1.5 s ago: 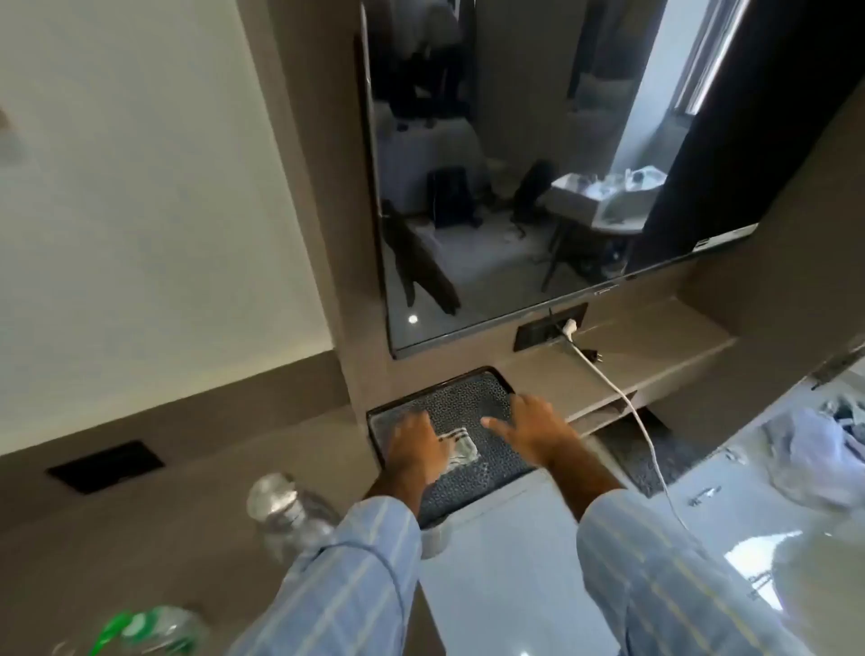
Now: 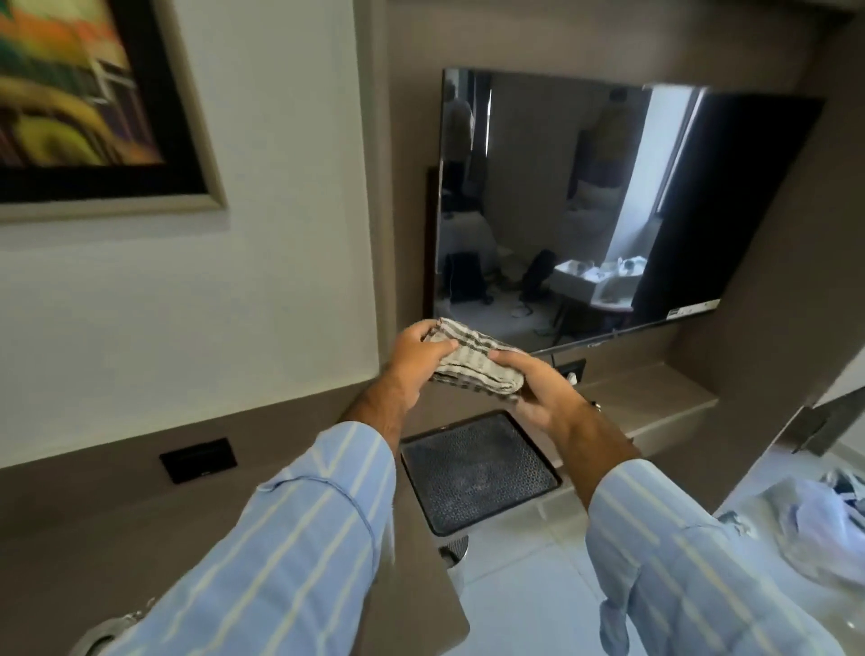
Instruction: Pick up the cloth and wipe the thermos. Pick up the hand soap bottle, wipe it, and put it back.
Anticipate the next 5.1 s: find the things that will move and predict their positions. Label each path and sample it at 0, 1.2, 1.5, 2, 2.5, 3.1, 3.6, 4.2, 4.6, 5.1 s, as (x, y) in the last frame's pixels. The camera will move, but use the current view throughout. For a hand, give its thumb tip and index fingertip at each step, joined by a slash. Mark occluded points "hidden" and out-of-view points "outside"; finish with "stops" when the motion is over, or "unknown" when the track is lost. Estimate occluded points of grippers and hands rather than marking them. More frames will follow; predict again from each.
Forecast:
checked cloth: (473, 360) (320, 501) (333, 509) (322, 496) (328, 519) (255, 527) (166, 517) (199, 521) (128, 506) (118, 476)
hand soap bottle with green pump: (240, 581) (240, 581) (240, 581) (240, 581) (240, 581) (240, 581) (240, 581) (205, 586) (206, 542) (192, 511)
left hand: (452, 338)/(449, 327) (328, 496)/(341, 489) (349, 514)/(345, 502) (334, 488)/(345, 483) (342, 524)/(344, 516) (236, 519)/(246, 515) (180, 532)/(183, 534) (156, 559)/(183, 492) (144, 505)/(154, 499) (179, 472)/(162, 470)
right hand: (483, 352)/(474, 353) (346, 428)/(341, 419) (350, 424)/(345, 413) (351, 425)/(344, 411) (352, 426)/(344, 407) (337, 426)/(346, 407) (241, 608)/(257, 556) (196, 578)/(213, 551) (194, 545)/(203, 532) (163, 558)/(188, 490)

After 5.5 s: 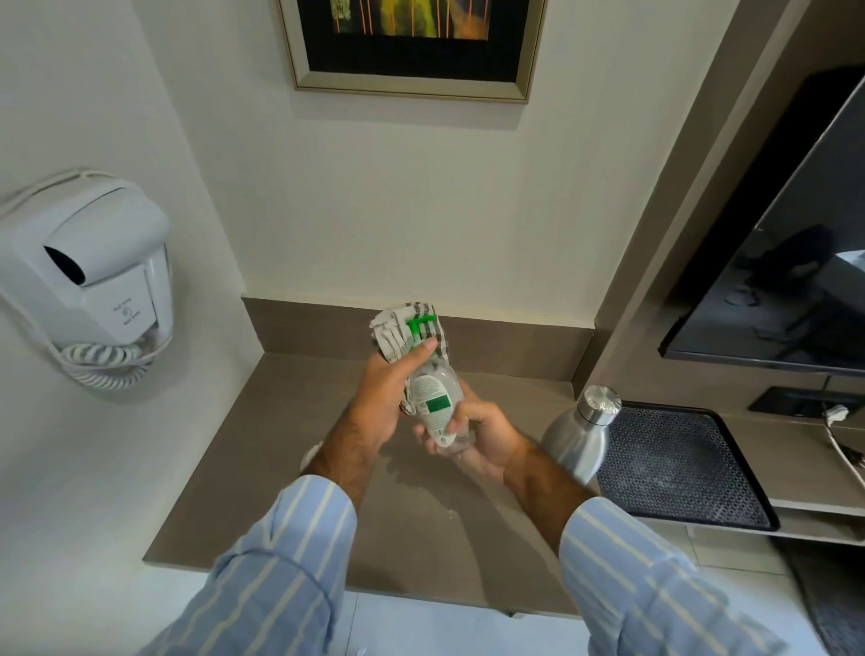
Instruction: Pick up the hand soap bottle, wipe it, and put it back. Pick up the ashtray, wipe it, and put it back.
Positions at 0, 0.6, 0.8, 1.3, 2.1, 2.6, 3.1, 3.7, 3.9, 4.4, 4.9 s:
checked cloth: (403, 337) (402, 325) (409, 317) (414, 402) (455, 551) (393, 505) (419, 490) (284, 430) (306, 433) (301, 432) (289, 431)
hand soap bottle with green pump: (435, 395) (437, 370) (443, 367) (492, 368) (468, 422) (448, 465) (450, 462) (432, 462) stops
round steel ashtray: (311, 457) (311, 457) (311, 457) (311, 457) (311, 457) (311, 457) (311, 457) (311, 457) (311, 457) (315, 481) (319, 473)
left hand: (434, 348)/(429, 340) (433, 330)/(427, 333) (432, 328)/(427, 328) (412, 409)/(405, 406) (445, 573)/(450, 552) (391, 486)/(401, 481) (412, 473)/(423, 470) (289, 437)/(278, 442) (309, 440)/(300, 443) (302, 429)/(308, 440) (289, 425)/(300, 423)
right hand: (432, 428)/(414, 379) (427, 422)/(428, 356) (428, 411)/(426, 363) (467, 398)/(484, 364) (451, 437)/(465, 424) (440, 491)/(442, 459) (444, 503)/(446, 468) (357, 478)/(356, 487) (349, 456)/(346, 473) (334, 438)/(308, 447) (334, 437)/(301, 447)

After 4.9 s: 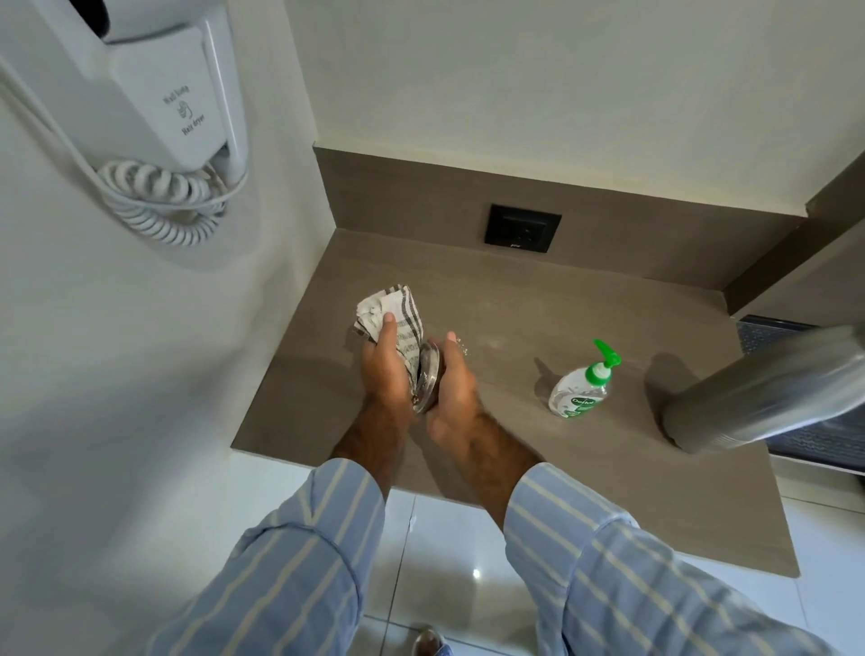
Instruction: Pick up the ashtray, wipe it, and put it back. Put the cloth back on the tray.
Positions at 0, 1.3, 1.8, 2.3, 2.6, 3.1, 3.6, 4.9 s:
checked cloth: (392, 322) (471, 271) (382, 347) (468, 481) (384, 421) (404, 367) (386, 465) (441, 271)
round steel ashtray: (427, 375) (480, 312) (511, 266) (497, 284) (484, 298) (469, 335) (456, 361) (454, 358)
left hand: (393, 314)/(404, 313) (479, 288)/(490, 284) (413, 357)/(396, 348) (444, 501)/(467, 474) (344, 441)/(351, 430) (375, 395)/(383, 375) (371, 464)/(372, 458) (431, 268)/(430, 246)
right hand: (449, 333)/(405, 342) (495, 262)/(453, 263) (544, 231)/(512, 242) (515, 247)/(491, 256) (495, 269)/(481, 276) (479, 323)/(473, 325) (465, 345)/(475, 355) (481, 289)/(482, 301)

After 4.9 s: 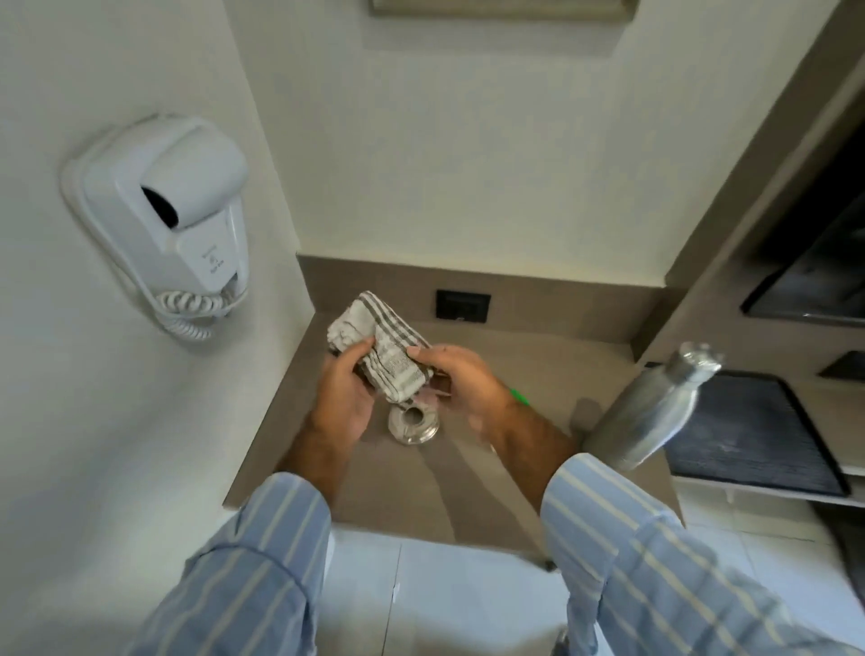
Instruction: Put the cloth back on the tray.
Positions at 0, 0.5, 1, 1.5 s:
checked cloth: (383, 346) (716, 230) (843, 366) (723, 423)
left hand: (375, 345)/(377, 329) (694, 243)/(691, 231) (826, 351)/(799, 370) (700, 423)/(685, 429)
right hand: (406, 357)/(410, 365) (777, 226)/(762, 223) outside/(863, 381) (752, 416)/(750, 439)

